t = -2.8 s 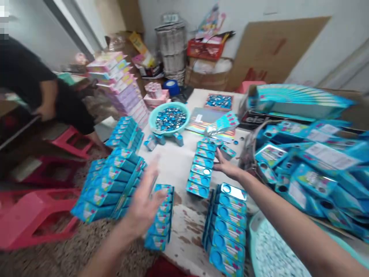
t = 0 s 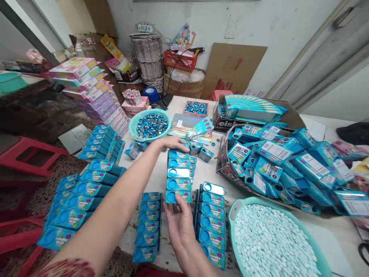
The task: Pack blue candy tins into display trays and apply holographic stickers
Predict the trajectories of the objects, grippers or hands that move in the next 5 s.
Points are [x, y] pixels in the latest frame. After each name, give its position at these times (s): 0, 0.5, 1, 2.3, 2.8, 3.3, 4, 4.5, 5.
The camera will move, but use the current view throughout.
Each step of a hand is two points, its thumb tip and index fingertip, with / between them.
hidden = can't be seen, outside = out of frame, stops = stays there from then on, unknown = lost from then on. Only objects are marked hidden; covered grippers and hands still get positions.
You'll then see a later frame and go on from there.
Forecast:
three blue candy tins: [138, 149] [138, 149] [139, 147] [158, 154] [160, 151] [162, 151] [162, 151] [162, 151] [163, 154]
turquoise cardboard display tray: hidden hidden hidden hidden hidden [197, 115] [140, 83] [149, 193] [142, 205]
turquoise cardboard display tray: [199, 129] [199, 129] [199, 129] [199, 129] [199, 132] [199, 126] [205, 115] [200, 133] [201, 134]
right hand: [178, 194]/[183, 191] [171, 216]/[167, 212] [182, 175]/[182, 166] [166, 163]/[165, 159] [204, 122]/[211, 120] [193, 122]/[209, 118] [198, 117]/[198, 116] [201, 132]/[205, 130] [174, 218]/[167, 204]

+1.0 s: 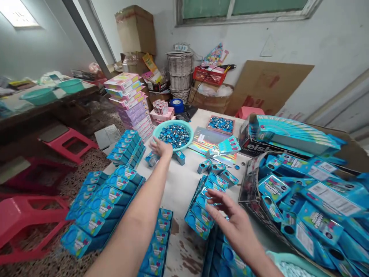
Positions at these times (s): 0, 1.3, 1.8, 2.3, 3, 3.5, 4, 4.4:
three blue candy tins: [161, 157] [177, 165] [180, 163] [184, 166] [185, 167] [185, 167] [183, 169] [150, 261]
turquoise cardboard display tray: hidden hidden hidden [227, 135] [186, 106] [168, 215] [162, 232] [158, 227]
turquoise cardboard display tray: [224, 148] [224, 148] [223, 150] [225, 143] [236, 134] [224, 151] stops
left hand: [164, 147]/[150, 140] [176, 177]/[169, 160] [187, 168]/[181, 161] [186, 156]/[180, 147] [185, 121]/[185, 130] [170, 226]/[167, 222] [186, 177]/[185, 162] [148, 273]/[157, 219]
right hand: [210, 206]/[208, 193] [184, 178]/[183, 173] [231, 142]/[239, 140] [219, 140]/[237, 137] [228, 136]/[227, 136] [226, 151]/[231, 149] [197, 264]/[190, 241] [153, 268]/[167, 234]

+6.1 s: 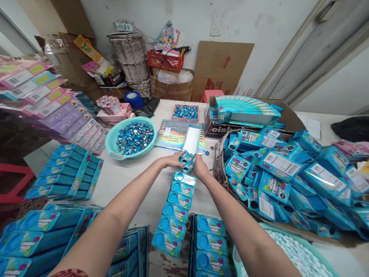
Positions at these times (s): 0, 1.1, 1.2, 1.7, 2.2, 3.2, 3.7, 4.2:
cluster of blue candy tins: [187, 160] [171, 149] [147, 154] hidden hidden outside outside outside
left hand: [185, 167]/[187, 152] [179, 160]/[173, 138] [159, 170]/[138, 134] unknown

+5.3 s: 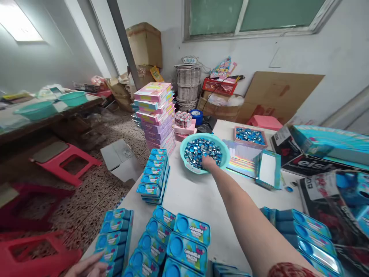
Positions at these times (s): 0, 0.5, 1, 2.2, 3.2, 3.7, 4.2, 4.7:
handful of blue metal caps: [206, 160] [230, 181] hidden hidden hidden hidden hidden hidden
right hand: [200, 161]/[202, 158] [222, 164]/[224, 169] unknown

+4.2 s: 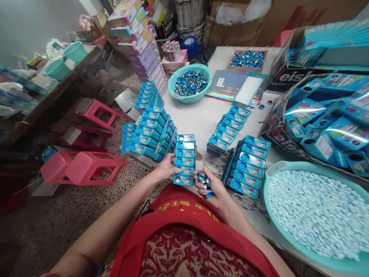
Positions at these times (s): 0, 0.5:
handful of blue metal caps: [205, 183] [191, 202]
right hand: [201, 163]/[195, 172] [181, 182]/[179, 193]

